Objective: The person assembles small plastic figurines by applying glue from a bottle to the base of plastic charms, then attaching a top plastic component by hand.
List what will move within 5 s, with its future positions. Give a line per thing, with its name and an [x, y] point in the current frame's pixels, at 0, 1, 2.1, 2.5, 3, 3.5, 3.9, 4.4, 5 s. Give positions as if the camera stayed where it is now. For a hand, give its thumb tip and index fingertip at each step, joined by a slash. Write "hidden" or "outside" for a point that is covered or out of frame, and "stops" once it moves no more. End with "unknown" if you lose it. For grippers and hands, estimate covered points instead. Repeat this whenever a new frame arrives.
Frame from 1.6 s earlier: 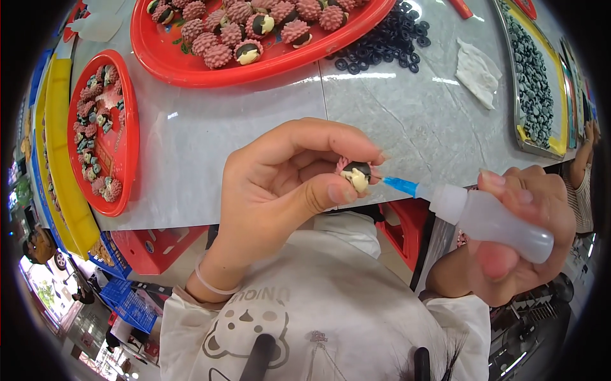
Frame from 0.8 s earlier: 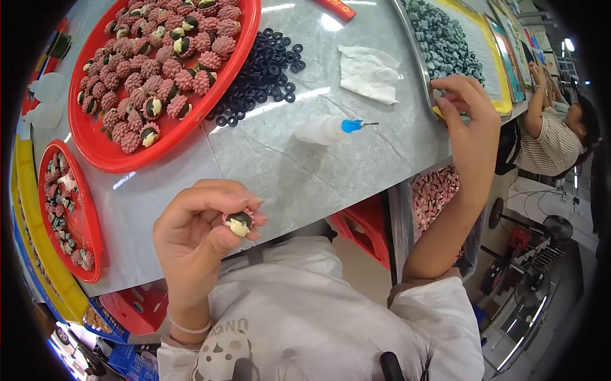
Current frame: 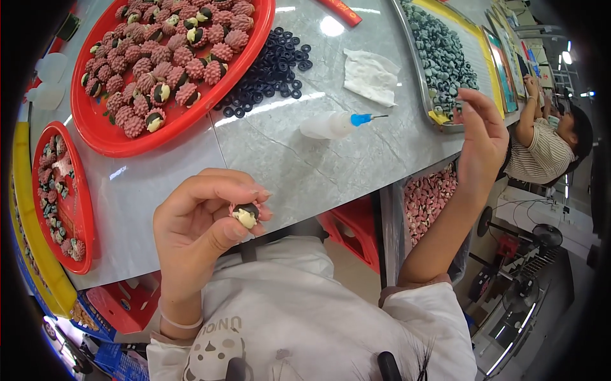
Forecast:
clear glue bottle with blue needle tip: [332, 125] [332, 125] [332, 125] [332, 125] [332, 125] [354, 152] [345, 185] [274, 235] [381, 125]
grey-blue figurine body: [458, 112] [273, 220] hidden hidden hidden hidden hidden hidden hidden
pink-haired figurine head: hidden hidden hidden hidden [96, 87] [239, 217] [224, 203] stops
left hand: [243, 226]/[248, 192] [240, 243]/[238, 198] [37, 149]/[45, 116] [126, 61]/[124, 33] [102, 104]/[104, 79] [262, 241]/[255, 204] [220, 219]/[231, 172] [233, 219]/[236, 172] [225, 214]/[232, 175]
right hand: [465, 106]/[463, 94] [274, 244]/[293, 214] [329, 251]/[313, 195] [345, 198]/[336, 186] [378, 160]/[376, 145] [374, 164]/[363, 118] [414, 222]/[399, 126] [366, 295]/[377, 176] [396, 144]/[433, 115]

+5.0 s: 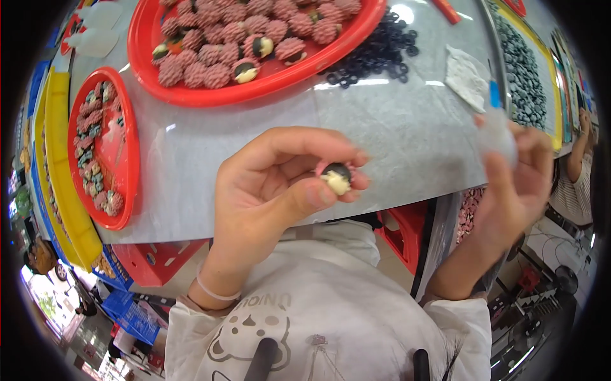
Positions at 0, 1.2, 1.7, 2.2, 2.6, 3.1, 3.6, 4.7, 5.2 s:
clear glue bottle with blue needle tip: [496, 135] [450, 123] stops
pink-haired figurine head: [335, 177] [339, 185] [345, 189] [342, 198] [347, 200] [167, 157] hidden hidden hidden
grey-blue figurine body: hidden [516, 87] [505, 198] [382, 197] [373, 203] [189, 166] hidden hidden hidden
bunch of assembled figurines: [95, 148] [95, 148] [95, 148] [95, 148] [95, 148] [95, 148] [94, 132] [102, 152] [98, 152]
left hand: [338, 191]/[336, 148] [335, 200]/[333, 160] [338, 205]/[345, 161] [340, 215]/[332, 157] [349, 221]/[340, 172] [200, 187]/[183, 135] [102, 143]/[82, 121] [114, 158]/[102, 135] [116, 157]/[106, 137]
right hand: [491, 153]/[521, 134] [519, 97]/[522, 85] [520, 222]/[512, 183] [373, 219]/[402, 182] [356, 230]/[393, 201] [415, 268]/[421, 191] [411, 199]/[415, 177] [425, 178]/[423, 164] [416, 172]/[410, 158]

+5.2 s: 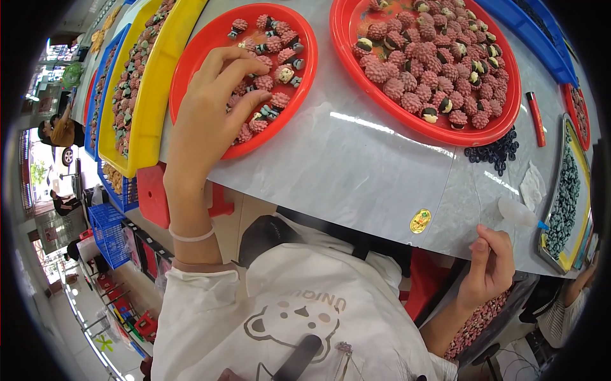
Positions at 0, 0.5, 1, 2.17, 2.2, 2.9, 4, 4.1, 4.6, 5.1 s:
assembled pink-haired figurine: [262, 83] [352, 168] [411, 199] [240, 90] [234, 96] hidden hidden hidden hidden hidden
bunch of assembled figurines: [262, 76] [262, 76] [262, 76] [262, 76] [262, 76] [251, 78] [228, 87] [228, 87] [234, 85] [236, 77]
left hand: [261, 92]/[264, 69] [349, 200]/[348, 123] [403, 270]/[414, 165] [253, 108]/[246, 76] [244, 109]/[240, 79] [258, 128]/[238, 74] [237, 92]/[232, 58] [237, 114]/[229, 72] [238, 135]/[232, 87] [238, 112]/[233, 78]
right hand: [484, 238]/[484, 227] [483, 230]/[485, 220] [484, 227]/[485, 216] stops

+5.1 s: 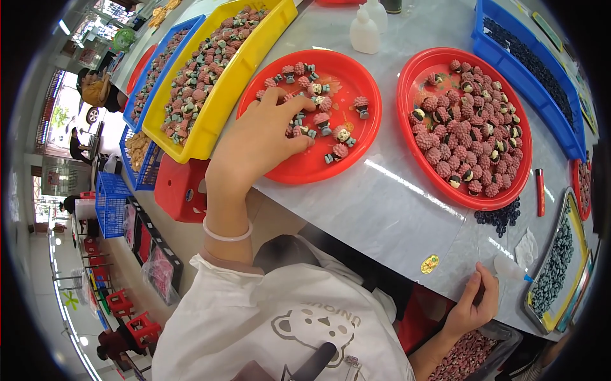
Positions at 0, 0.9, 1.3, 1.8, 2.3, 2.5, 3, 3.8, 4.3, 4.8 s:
clear glue bottle with blue needle tip: [509, 269] [509, 269] [509, 269] [509, 269] [509, 269] [509, 269] [509, 269] [517, 295] [506, 299] [527, 276]
bunch of assembled figurines: [305, 107] [316, 114] [318, 118] [320, 111] [317, 104] [318, 99] [300, 104] stops
left hand: [304, 139]/[306, 108] [350, 113]/[346, 74] [325, 119]/[327, 88] [330, 110]/[323, 74] [346, 127]/[356, 90] [340, 112]/[352, 85] [455, 138]/[459, 133] [472, 267]/[469, 244] [472, 268]/[468, 245] [463, 266]/[468, 249]
right hand: [480, 275]/[482, 266] [480, 274]/[482, 266] [480, 275]/[481, 266] [481, 274]/[482, 267] [481, 275]/[481, 268] [480, 275]/[481, 268] [492, 300]/[494, 292] [519, 312]/[532, 281] [505, 331]/[527, 294] [518, 285]/[535, 277]

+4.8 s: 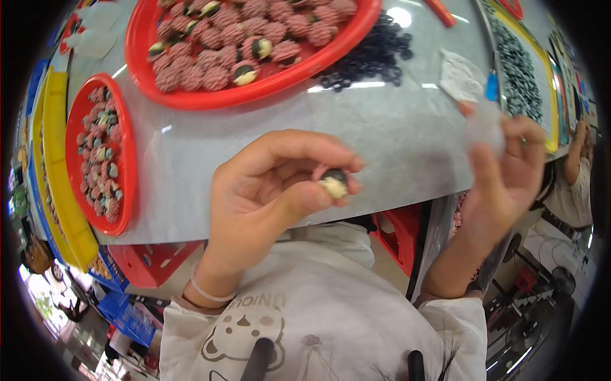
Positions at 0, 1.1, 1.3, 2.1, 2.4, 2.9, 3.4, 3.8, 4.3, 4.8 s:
clear glue bottle with blue needle tip: [486, 129] [436, 122] [436, 122] [436, 122] [436, 122] [436, 122] [436, 122] [407, 145] [474, 189] [453, 192]
pink-haired figurine head: [331, 182] [324, 184] [348, 210] [354, 234] [353, 226] [98, 165] hidden hidden hidden hidden
grey-blue figurine body: hidden [546, 146] [479, 193] [386, 232] [377, 228] [100, 178] hidden hidden hidden hidden
pink-haired figurine head: hidden hidden hidden hidden hidden hidden [162, 85] [240, 171] [314, 185] [312, 184]
left hand: [323, 197]/[330, 151] [323, 197]/[323, 156] [338, 216]/[344, 169] [350, 256]/[337, 192] [344, 249]/[335, 193] [129, 179]/[127, 132] [157, 92]/[165, 68] [251, 211]/[234, 145] [311, 201]/[306, 157] [311, 198]/[314, 148]
right hand: [479, 146]/[502, 117] [549, 150]/[545, 129] [498, 217]/[493, 179] [377, 283]/[413, 232] [360, 266]/[397, 232] [420, 294]/[425, 223] [494, 184]/[486, 162] [414, 152]/[426, 110] [503, 229]/[502, 144] [502, 252]/[493, 151]

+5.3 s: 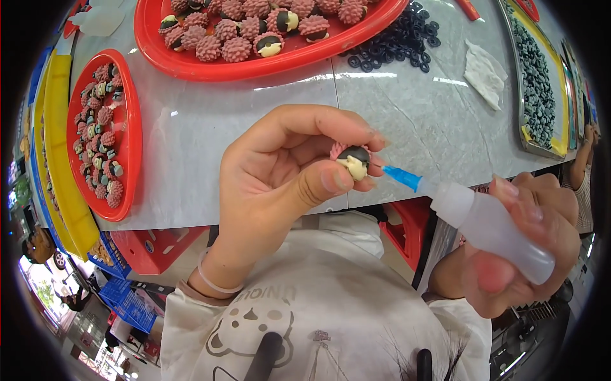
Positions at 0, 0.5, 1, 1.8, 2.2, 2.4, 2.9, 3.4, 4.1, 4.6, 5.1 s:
clear glue bottle with blue needle tip: [489, 226] [472, 110] [462, 109] [462, 109] [462, 109] [462, 109] [462, 109] [462, 109] [438, 128] [520, 183] [510, 196]
pink-haired figurine head: [351, 161] [338, 161] [344, 161] [404, 196] [405, 212] [398, 210] hidden hidden hidden hidden hidden
grey-blue figurine body: hidden hidden hidden [516, 197] [430, 217] [417, 212] hidden hidden hidden hidden hidden
pink-haired figurine head: hidden hidden hidden hidden hidden hidden hidden hidden [331, 62] [370, 162] [373, 165]
left hand: [356, 176]/[348, 130] [331, 172]/[329, 132] [341, 171]/[329, 132] [402, 213]/[389, 155] [406, 245]/[384, 172] [397, 257]/[381, 177] [89, 127]/[89, 101] outside [320, 72]/[318, 33] [367, 180]/[356, 107] [385, 183]/[372, 126]
right hand: [486, 304]/[531, 197] [460, 122]/[486, 101] [541, 115]/[541, 107] [533, 212]/[524, 175] [413, 257]/[454, 226] [400, 235]/[440, 221] [487, 253]/[483, 197] [503, 183]/[504, 169] [449, 139]/[458, 106] [540, 228]/[528, 141] [535, 230]/[527, 138]

